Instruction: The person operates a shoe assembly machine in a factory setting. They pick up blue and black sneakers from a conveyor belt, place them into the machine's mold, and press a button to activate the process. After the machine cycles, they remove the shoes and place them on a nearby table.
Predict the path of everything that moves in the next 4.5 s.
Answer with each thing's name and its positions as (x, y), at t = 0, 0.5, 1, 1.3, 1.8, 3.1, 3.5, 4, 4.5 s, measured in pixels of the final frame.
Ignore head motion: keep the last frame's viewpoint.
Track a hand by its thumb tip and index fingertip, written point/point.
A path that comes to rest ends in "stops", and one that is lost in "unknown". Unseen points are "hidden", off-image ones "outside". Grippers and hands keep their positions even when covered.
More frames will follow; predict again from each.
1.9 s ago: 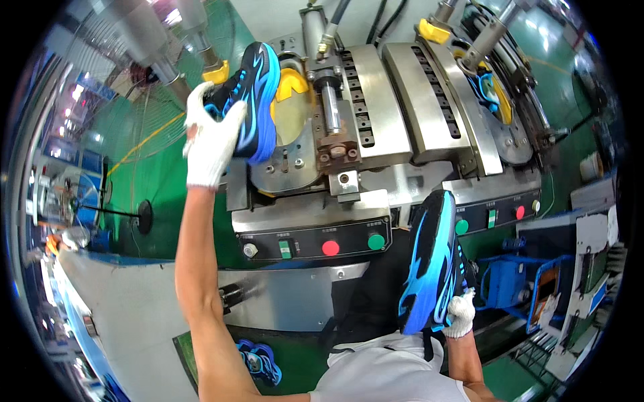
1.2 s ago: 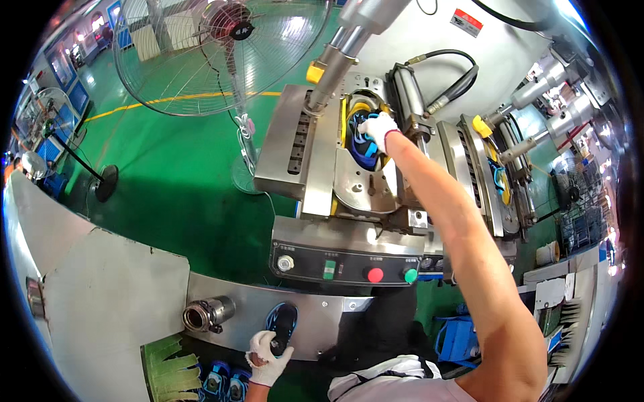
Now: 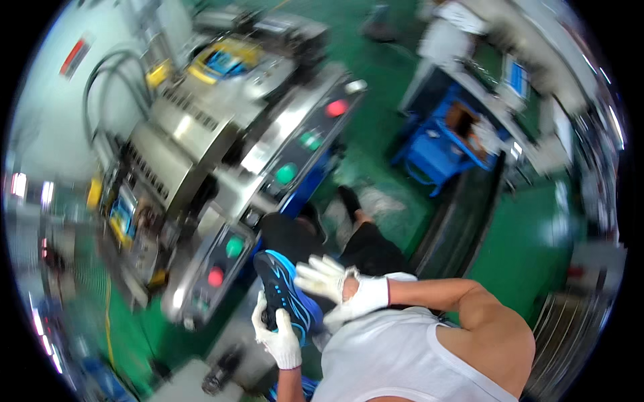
black and blue sneaker: (287, 296) (489, 72) (515, 83) (493, 45) stops
black and blue sneaker: (225, 63) (225, 63) (225, 63) (225, 63) (225, 63) (225, 63) (227, 73) (233, 43) (287, 267)
black and blue sneaker: hidden hidden outside outside (387, 395) (302, 236) (372, 197) (373, 168) (226, 54)
left hand: (282, 310)/(265, 297) (455, 237)/(463, 195) (316, 292)/(310, 287) (318, 388)/(321, 390) outside (256, 210)/(247, 185) (222, 65)/(209, 59) (194, 51)/(190, 43) (307, 291)/(305, 278)
right hand: (326, 316)/(297, 277) (476, 80)/(487, 75) (473, 77)/(480, 75) (381, 154)/(385, 137) (315, 191)/(302, 174) (332, 255)/(320, 229) (398, 246)/(398, 233) (391, 206)/(398, 198) (233, 49)/(250, 43)

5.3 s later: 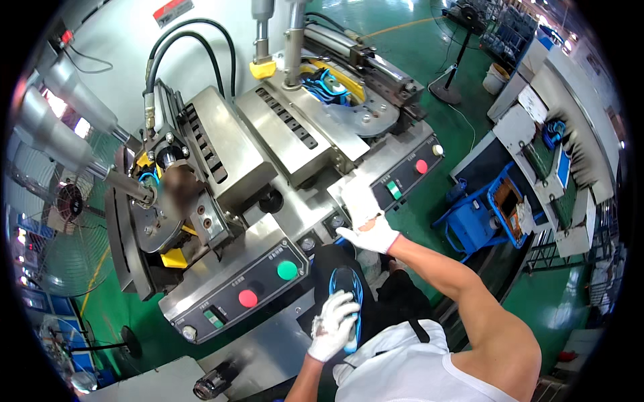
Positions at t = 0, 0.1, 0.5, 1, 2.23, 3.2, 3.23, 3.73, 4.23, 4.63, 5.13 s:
black and blue sneaker: (150, 176) (150, 176) (150, 176) (150, 176) (150, 176) (150, 176) (150, 176) (176, 197) (166, 300) (257, 369) (257, 365)
black and blue sneaker: (345, 305) (352, 305) (463, 272) (581, 208) (575, 178) stops
black and blue sneaker: hidden hidden hidden hidden (306, 400) (373, 262) (373, 263) (381, 282) (324, 264) (171, 210) (192, 185)
left hand: (353, 318)/(357, 307) (357, 313)/(361, 302) (451, 280)/(459, 271) (462, 314)/(476, 299) (321, 401)/outside (182, 243)/(170, 225) (182, 237)/(171, 219) (182, 184)/(166, 176) (176, 324)/(150, 314) (283, 377)/(268, 370) (292, 374)/(280, 369)
right hand: (343, 230)/(342, 192) (347, 230)/(352, 192) (423, 316)/(457, 271) (574, 208)/(574, 213) (357, 299)/(341, 281) (396, 285)/(391, 268) (395, 284)/(392, 268) (404, 299)/(402, 288) (357, 286)/(349, 271) (160, 200)/(161, 198) (179, 187)/(184, 175)

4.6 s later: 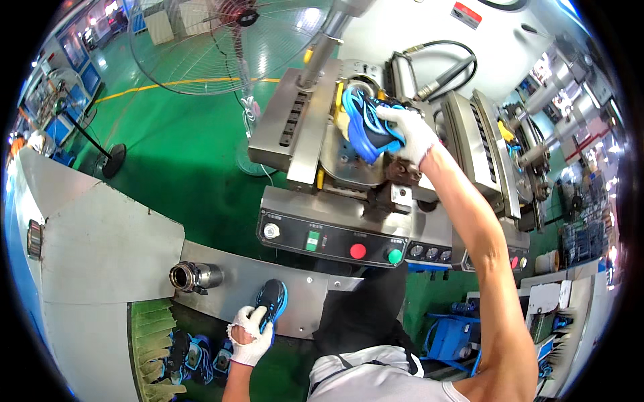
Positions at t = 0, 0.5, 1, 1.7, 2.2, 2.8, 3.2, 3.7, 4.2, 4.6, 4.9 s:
black and blue sneaker: (269, 305) (264, 302) (267, 302) (481, 320) (547, 331) (556, 326) stops
black and blue sneaker: (372, 126) (357, 121) (417, 93) stops
black and blue sneaker: outside outside outside outside outside outside outside outside (342, 345) (443, 317) (452, 321)
left hand: (270, 327)/(263, 311) (274, 330)/(270, 318) (269, 325)/(262, 311) (458, 330)/(468, 315) (444, 354)/(461, 341) (229, 389)/(223, 388) outside outside (320, 355)/(313, 347) (497, 265)/(516, 245) (498, 178)/(493, 156)
right hand: (378, 111)/(375, 109) (351, 112)/(358, 109) (359, 264)/(378, 227) (420, 345)/(460, 325) (553, 324)/(550, 330) (466, 309)/(470, 310) (432, 286)/(440, 270) (430, 273)/(437, 254) (366, 360)/(368, 333) (436, 335)/(433, 325) (439, 344)/(431, 346)

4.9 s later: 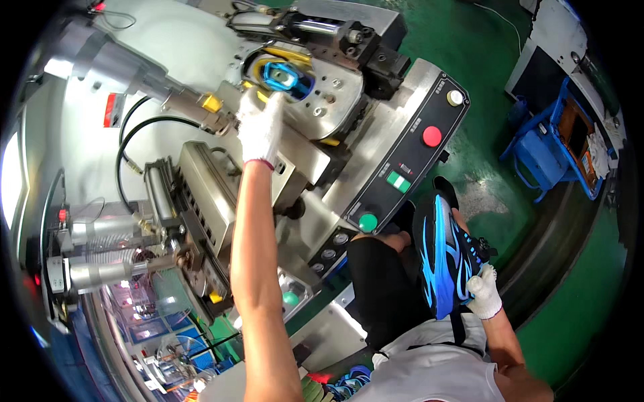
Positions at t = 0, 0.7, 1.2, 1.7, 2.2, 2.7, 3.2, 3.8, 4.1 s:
black and blue sneaker: (285, 78) (264, 105) (360, 305) (351, 303) (368, 313) (526, 330) hidden hidden hidden
black and blue sneaker: (450, 256) (473, 199) (273, 65) (293, 69) (273, 77) stops
black and blue sneaker: (352, 382) (352, 382) (352, 382) (352, 382) (352, 382) (352, 382) (352, 382) (352, 382) (365, 377)
left hand: (279, 96)/(254, 89) (208, 117)/(200, 103) (370, 321)/(369, 314) (367, 321)/(369, 312) (381, 306)/(385, 297) (513, 317)/(531, 314) (428, 311)/(430, 287) (361, 391)/(353, 392) (385, 375)/(370, 380)
right hand: (460, 287)/(468, 281) (484, 245)/(496, 242) (268, 58)/(294, 40) (286, 76)/(298, 57) (356, 231)/(351, 189) (484, 314)/(531, 285) unknown

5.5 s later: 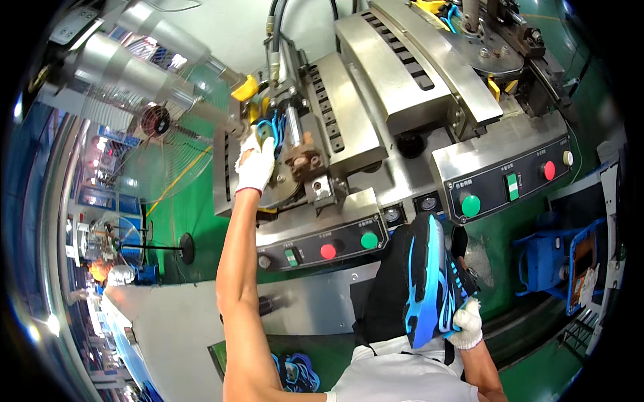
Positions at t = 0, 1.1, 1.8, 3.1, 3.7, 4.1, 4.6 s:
black and blue sneaker: (268, 133) (283, 318) (292, 312) hidden hidden hidden hidden
black and blue sneaker: (433, 281) (270, 134) (305, 111) hidden hidden hidden hidden
left hand: (270, 139)/(253, 128) (295, 330)/(278, 319) (314, 329)/(299, 318) (551, 345)/(579, 315) (361, 312)/(360, 306) outside outside
right hand: (455, 315)/(450, 270) (256, 134)/(259, 130) (281, 110)/(295, 98) (562, 289)/(590, 289) unknown

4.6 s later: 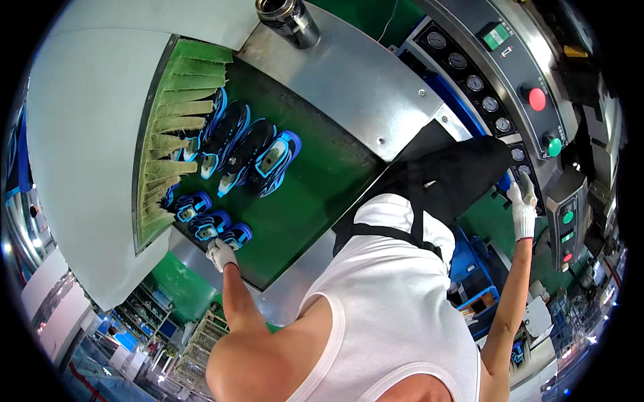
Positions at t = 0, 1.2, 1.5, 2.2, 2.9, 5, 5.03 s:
black and blue sneaker: (617, 189) (617, 189) (604, 182) (609, 232) (474, 177) (481, 373) (481, 373)
black and blue sneaker: (233, 238) (498, 248) (492, 245) (540, 252) (596, 162) hidden hidden
left hand: (217, 237)/(215, 241) (589, 222)/(604, 222) (605, 178)/(612, 159) unknown
right hand: (514, 184)/(522, 173) (493, 275)/(494, 254) (482, 266)/(474, 267) (530, 269)/(528, 270) (603, 156)/(601, 164) (466, 316)/(463, 322) (468, 305)/(466, 310)

